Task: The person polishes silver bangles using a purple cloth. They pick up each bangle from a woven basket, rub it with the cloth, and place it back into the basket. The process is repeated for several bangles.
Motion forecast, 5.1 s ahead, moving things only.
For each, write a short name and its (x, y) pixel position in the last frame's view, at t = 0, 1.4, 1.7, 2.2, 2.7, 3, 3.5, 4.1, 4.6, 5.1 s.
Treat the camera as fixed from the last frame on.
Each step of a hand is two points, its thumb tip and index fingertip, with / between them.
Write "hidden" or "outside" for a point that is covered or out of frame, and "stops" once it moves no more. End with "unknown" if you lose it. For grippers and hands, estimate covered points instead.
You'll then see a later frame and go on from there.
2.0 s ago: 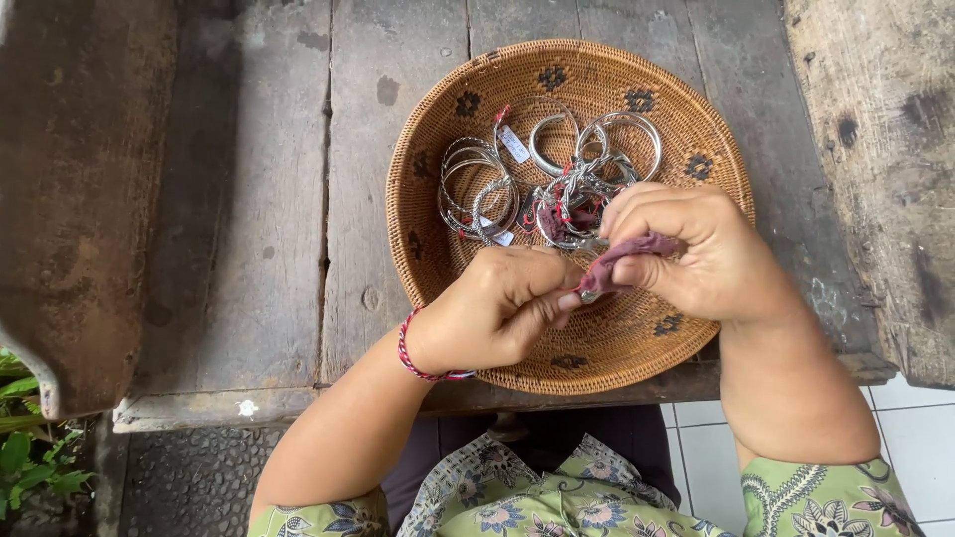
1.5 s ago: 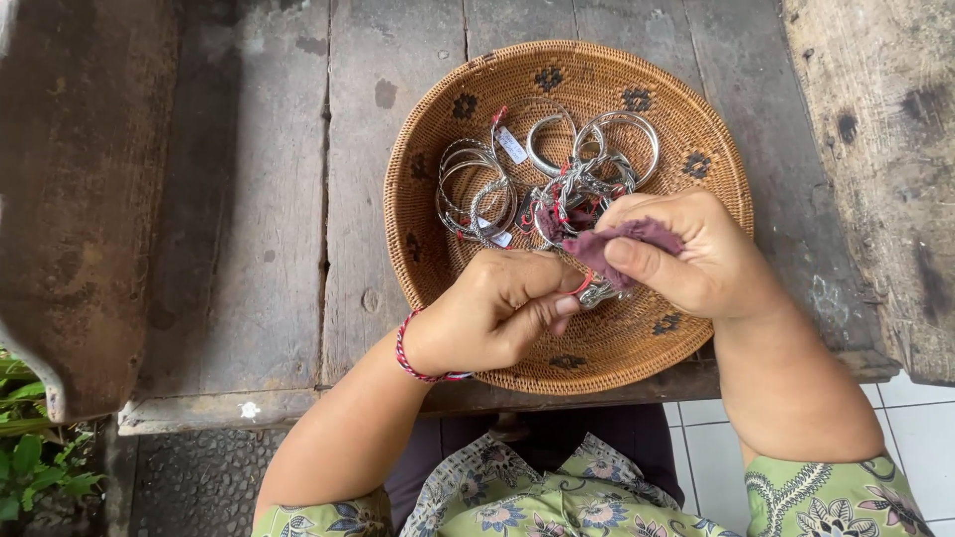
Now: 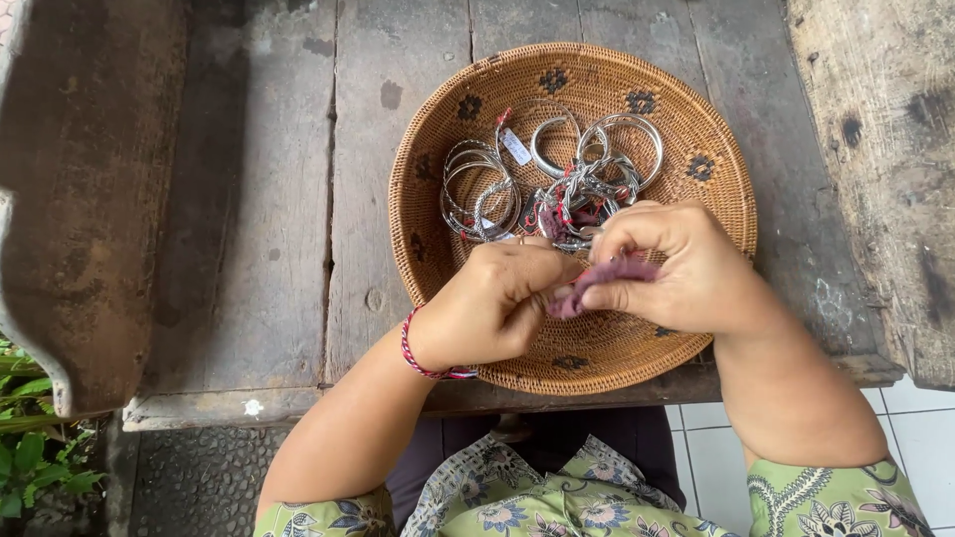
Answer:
purple polishing cloth: (600, 279) (602, 273) (679, 194) (638, 217) (615, 240) (613, 255) (600, 256) (647, 210) (598, 245) (642, 225)
ornate silver bangle with red thread: (564, 295) hidden (594, 262) (571, 238) (593, 240) (590, 260) (578, 273) (609, 266) (564, 223) (605, 190)
left hand: (525, 294)/(549, 305) (568, 293)/(554, 318) (560, 278)/(557, 305) (540, 253)/(553, 263) (571, 267)/(588, 285) (590, 310)/(604, 313) (578, 285)/(572, 315) (571, 292)/(585, 311) (570, 261)/(595, 237) (515, 231)/(515, 181)
right hand: (576, 307)/(598, 286) (602, 300)/(595, 276) (662, 186)/(649, 184) (607, 240)/(607, 227) (620, 252)/(620, 234) (626, 246)/(623, 248) (604, 260)/(595, 204) (628, 208)/(622, 195) (582, 259)/(583, 231) (643, 228)/(637, 210)

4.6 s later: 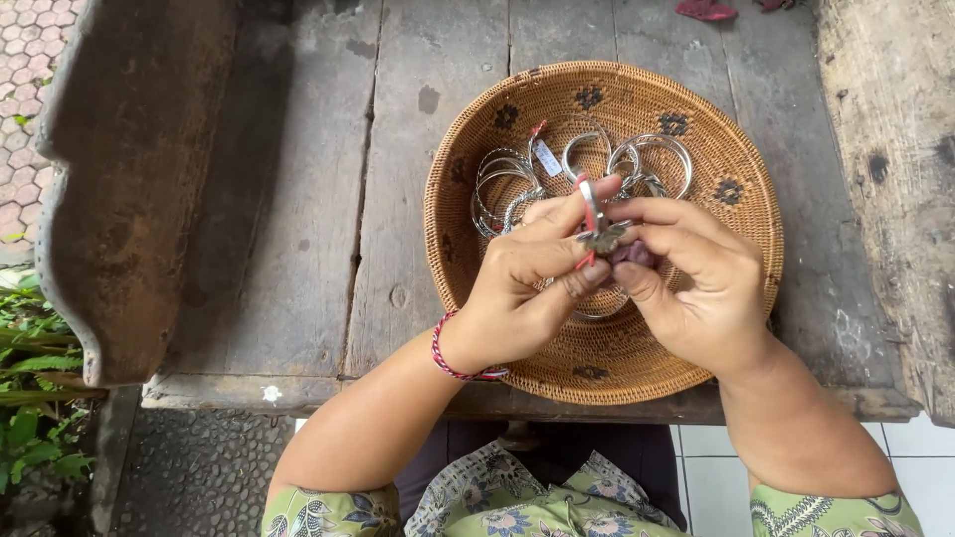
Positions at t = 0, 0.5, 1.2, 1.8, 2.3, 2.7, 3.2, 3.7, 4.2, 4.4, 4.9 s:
purple polishing cloth: (631, 255) (673, 240) (655, 270) (614, 285) (672, 227) (711, 244) (667, 268) (653, 261) (727, 242) (653, 289) (658, 293)
ornate silver bangle with red thread: (600, 231) (639, 203) (615, 277) (601, 267) (628, 263) (640, 275) (633, 279) (630, 279) (636, 280) (626, 294) (627, 299)
left hand: (604, 268)/(629, 247) (557, 234)/(559, 186) (613, 302)/(590, 328) (586, 288)/(580, 312) (602, 287)/(583, 318) (601, 298)/(594, 325) (609, 303)/(629, 311) (603, 297)/(621, 305) (602, 296)/(593, 321) (607, 306)/(597, 324) (607, 306)/(577, 326)
right hand: (616, 267)/(616, 241) (675, 242)/(669, 225) (652, 269)/(628, 257) (620, 284)/(620, 254) (671, 236)/(673, 228) (726, 240)/(709, 231) (671, 258)/(661, 246) (663, 256)/(644, 235) (755, 245)/(716, 214) (672, 291)/(626, 272) (671, 292)/(641, 294)

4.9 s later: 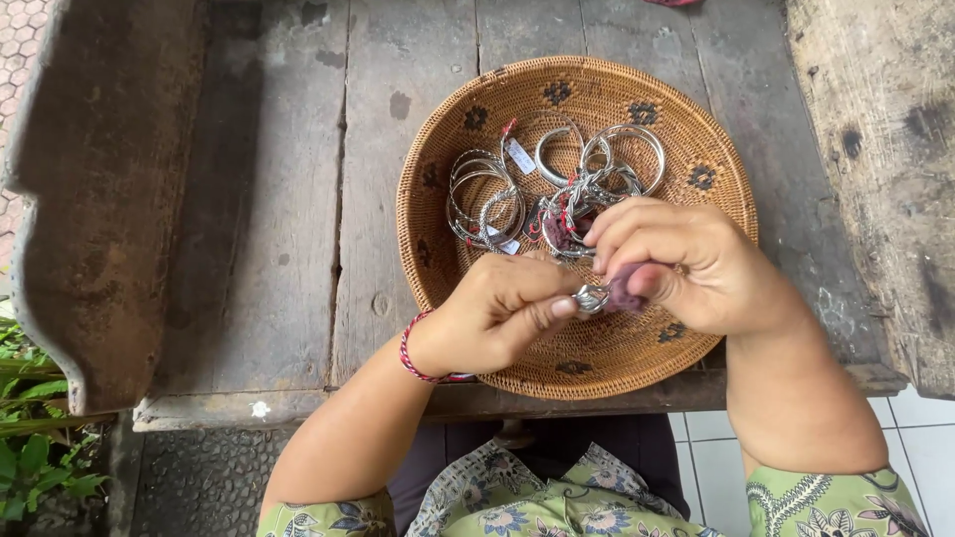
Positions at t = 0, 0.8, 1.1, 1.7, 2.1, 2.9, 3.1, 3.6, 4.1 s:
purple polishing cloth: (625, 288) (628, 304) (644, 311) (635, 235) (643, 228) (582, 258) (598, 243) (617, 224) (684, 185)
ornate silver bangle with red thread: (592, 297) (573, 304) (586, 313) (575, 252) (591, 269) (563, 276) (585, 280) (587, 272) (569, 228)
left hand: (571, 306)/(548, 327) (534, 308)/(564, 325) (559, 315)/(575, 340) (557, 266)/(574, 282) (572, 279)/(586, 293) (571, 287)/(559, 292) (580, 302)/(555, 307) (578, 298)/(583, 289) (530, 286)/(588, 245)
right hand: (635, 287)/(611, 290) (640, 299)/(599, 304) (664, 312)/(623, 327) (636, 230)/(608, 204) (657, 231)/(614, 209) (569, 278)/(560, 223) (596, 234)/(607, 241) (612, 215)/(604, 213) (703, 175)/(692, 141)

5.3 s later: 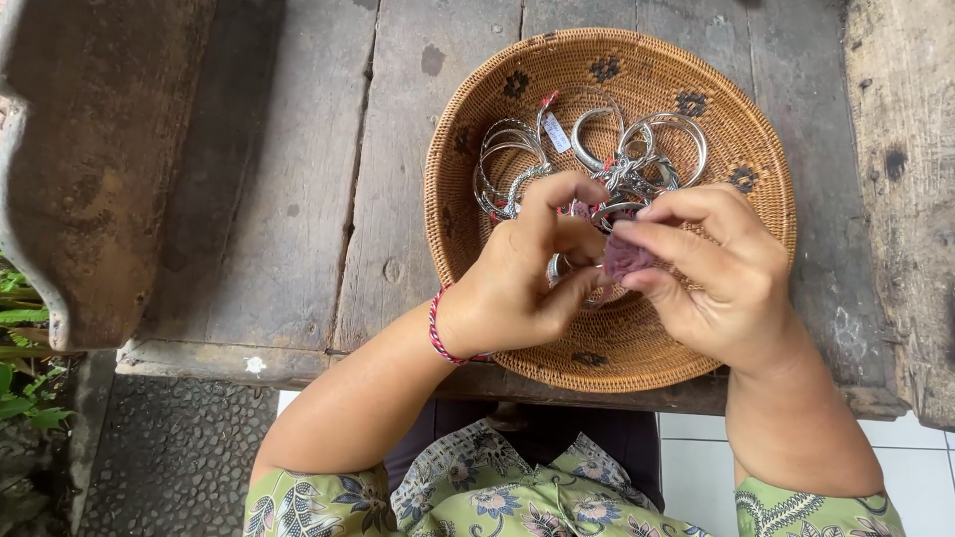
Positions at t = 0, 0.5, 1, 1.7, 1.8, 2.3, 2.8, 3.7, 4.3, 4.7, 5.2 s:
purple polishing cloth: (627, 258) (693, 214) (632, 256) (649, 264) (648, 260) (628, 262) (739, 209) (671, 258) (641, 253) (718, 199) (676, 297)
ornate silver bangle with red thread: (594, 273) (622, 272) (607, 261) (626, 271) (625, 270) (606, 265) (639, 270) (628, 268) (620, 265) (647, 278) (635, 306)
left hand: (594, 273)/(597, 201) (591, 279)/(603, 211) (589, 283)/(615, 226) (605, 273)/(609, 269) (603, 275)/(596, 279) (569, 280)/(594, 290) (600, 279)/(611, 289) (602, 276)/(595, 300) (613, 279)/(585, 298) (621, 297)/(622, 298) (607, 317)/(613, 322)
right hand: (633, 279)/(623, 225) (708, 202)/(688, 197) (621, 253)/(638, 257) (647, 272)/(639, 261) (645, 266)/(644, 257) (620, 277)/(618, 240) (760, 222)/(714, 196) (682, 270)/(657, 262) (648, 277)/(620, 233) (734, 201)/(694, 205) (697, 307)/(652, 304)

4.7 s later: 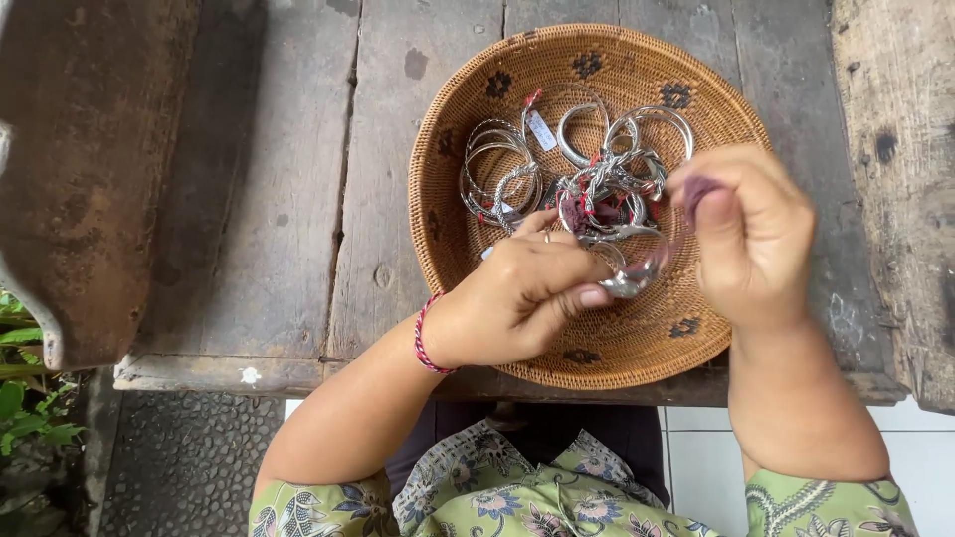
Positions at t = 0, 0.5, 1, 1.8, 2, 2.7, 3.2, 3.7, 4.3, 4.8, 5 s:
purple polishing cloth: (697, 194) (657, 294) (650, 295) (642, 277) (668, 195) (667, 207) (646, 213) (632, 244) (652, 238) (621, 255) (632, 255)
ornate silver bangle with red thread: (630, 276) (616, 305) (616, 307) (593, 295) (597, 266) (617, 275) (616, 270) (610, 269) (608, 266) (600, 272) (614, 275)
left hand: (603, 296)/(606, 296) (587, 318)/(597, 322) (593, 319)/(586, 326) (564, 304)/(581, 326) (564, 280)/(578, 299) (597, 297)/(587, 304) (602, 290)/(569, 303) (592, 291)/(614, 281) (590, 283)/(590, 307) (591, 278)/(574, 300) (599, 292)/(588, 305)
right hand: (711, 195)/(675, 201) (677, 303)/(636, 302) (669, 303)/(634, 300) (648, 278)/(611, 280) (684, 203)/(645, 188) (667, 209)/(647, 207) (654, 217)/(636, 219) (651, 248)/(638, 242) (668, 248)/(639, 242) (617, 266)/(607, 242) (639, 266)/(612, 229)

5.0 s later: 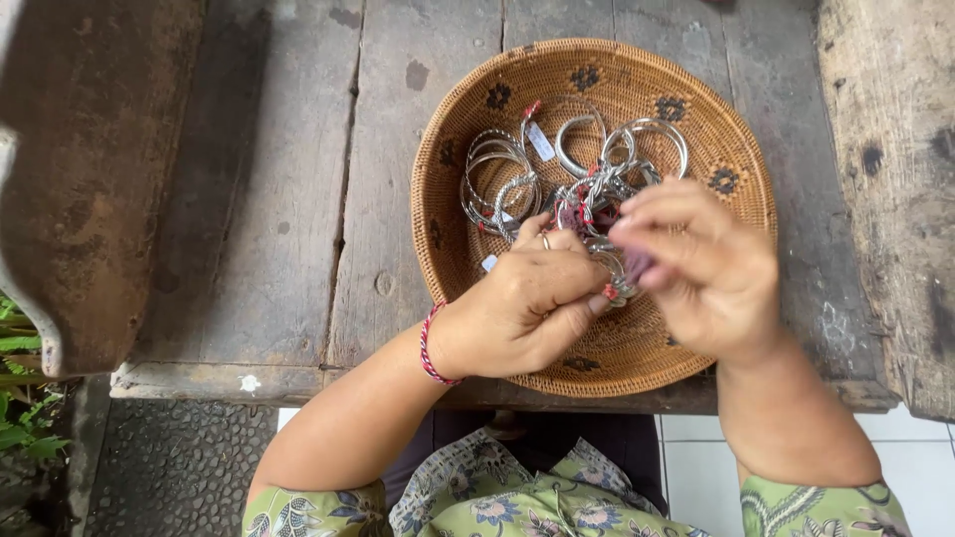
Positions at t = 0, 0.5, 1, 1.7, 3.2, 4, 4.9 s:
purple polishing cloth: (637, 264) (622, 267) (627, 274) (617, 266) (612, 242) (632, 298) (659, 208)
ornate silver bangle with red thread: (619, 283) (607, 284) (600, 267) (599, 270) (605, 250) (614, 288) (630, 211)
left hand: (605, 299)/(594, 312) (600, 289)/(602, 293) (595, 281)/(583, 296) (595, 285)/(582, 298) (592, 287)/(604, 193) (600, 263)/(582, 276) (608, 194)/(590, 202)
right hand: (644, 275)/(617, 239) (625, 274)/(615, 242) (615, 296)/(625, 266) (620, 290)/(616, 253) (618, 253)/(610, 242) (651, 283)/(628, 327) (675, 189)/(634, 220)

